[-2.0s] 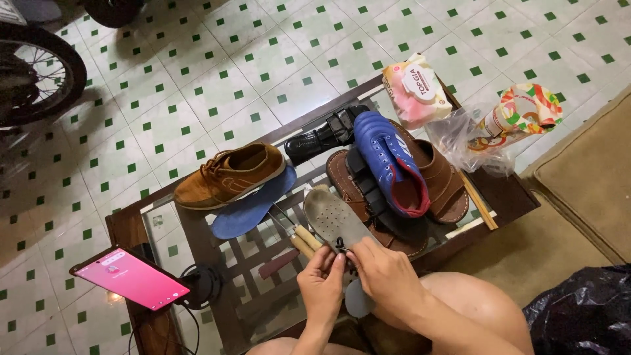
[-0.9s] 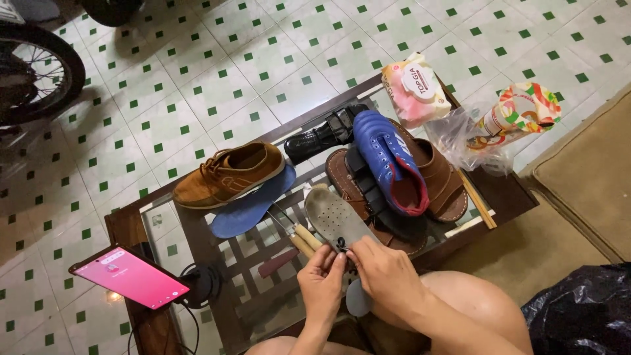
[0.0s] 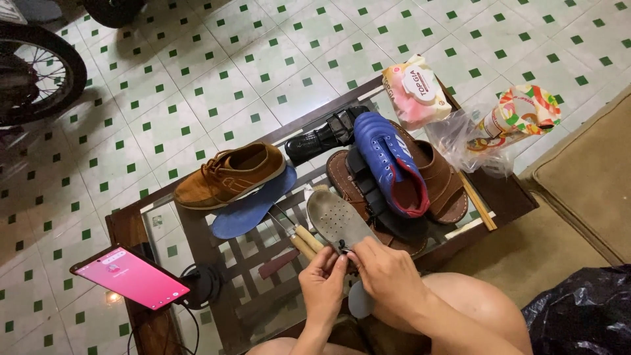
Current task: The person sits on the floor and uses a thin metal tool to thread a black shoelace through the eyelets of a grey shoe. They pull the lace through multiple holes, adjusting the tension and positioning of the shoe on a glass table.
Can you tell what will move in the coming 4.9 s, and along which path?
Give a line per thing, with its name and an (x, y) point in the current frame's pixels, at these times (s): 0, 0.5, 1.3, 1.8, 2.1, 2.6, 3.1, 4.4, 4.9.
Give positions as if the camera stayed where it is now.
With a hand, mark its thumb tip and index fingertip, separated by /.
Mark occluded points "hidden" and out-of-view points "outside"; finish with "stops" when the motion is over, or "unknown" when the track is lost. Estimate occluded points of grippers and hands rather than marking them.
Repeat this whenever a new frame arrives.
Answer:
right hand: (353, 255)/(358, 255) (357, 256)/(360, 255) (356, 252)/(361, 252) (356, 253)/(360, 252) (356, 253)/(360, 253) (355, 255)/(357, 252) (387, 264)/(369, 243) (363, 269)/(352, 255) (354, 262)/(351, 250)

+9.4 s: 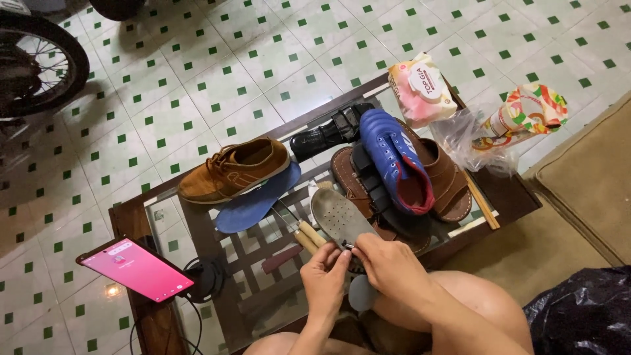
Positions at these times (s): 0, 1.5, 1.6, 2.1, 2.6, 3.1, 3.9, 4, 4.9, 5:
grey perforated insoles: (348, 234) (349, 235) (346, 238) (346, 264) (335, 273) (230, 269) (311, 255) (317, 256) (331, 257) (324, 264)
black shoelace: (348, 248) (350, 257) (351, 259) (358, 267) (352, 256) (326, 234) (428, 227) (443, 223) (361, 247) (347, 247)
left hand: (346, 255)/(340, 243) (341, 254)/(343, 247) (338, 251)/(341, 248) (334, 262)/(338, 256) (331, 266)/(339, 258) (221, 270)/(233, 246) (292, 260)/(291, 246) (296, 260)/(296, 246) (321, 256)/(328, 239) (324, 252)/(331, 239)
right hand: (358, 253)/(361, 250) (357, 254)/(366, 254) (364, 254)/(372, 253) (368, 247)/(348, 230) (371, 249)/(366, 253) (420, 229)/(411, 222) (542, 205)/(555, 193) (568, 189)/(581, 191) (375, 234)/(362, 228) (365, 244)/(354, 241)

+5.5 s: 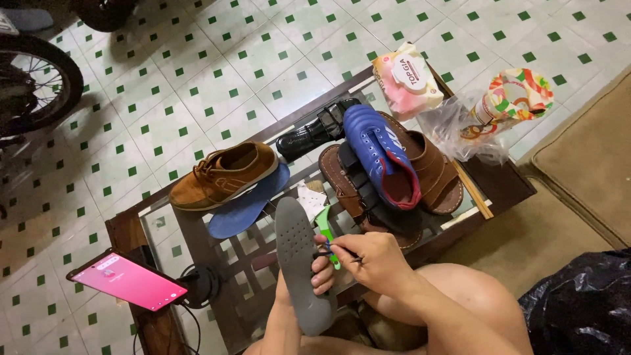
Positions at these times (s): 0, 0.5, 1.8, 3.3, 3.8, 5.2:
grey perforated insoles: (301, 264) (304, 267) (325, 261) (321, 268) (307, 267) (317, 270)
black shoelace: (333, 252) (333, 255) (339, 246) (352, 273) (339, 266) (343, 282)
left hand: (298, 248)/(320, 238) (311, 248)/(326, 243) (318, 249)/(321, 247) (317, 259)/(328, 242) (303, 254)/(312, 236) (313, 267)/(322, 251)
right hand: (337, 249)/(333, 248) (337, 253)/(330, 250) (344, 251)/(339, 246) (370, 223)/(365, 217) (400, 171)/(394, 168) (369, 262)/(350, 246)

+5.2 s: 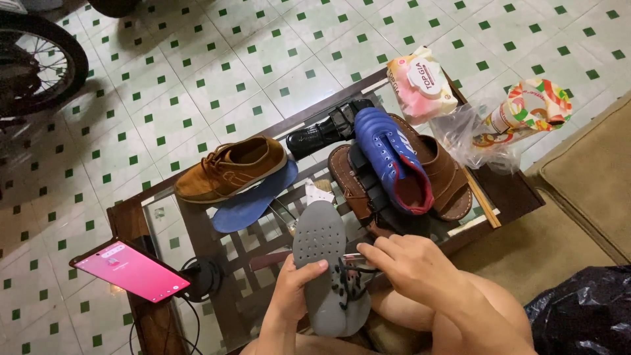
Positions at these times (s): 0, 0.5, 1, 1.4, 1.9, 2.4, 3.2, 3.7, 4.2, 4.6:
right hand: (378, 263)/(361, 245) (373, 263)/(356, 244) (368, 264)/(355, 248) (367, 262)/(358, 247) (365, 262)/(357, 247) (367, 260)/(356, 245) (365, 258)/(356, 244) (366, 259)/(356, 246) (370, 257)/(358, 248) (362, 259)/(357, 251)

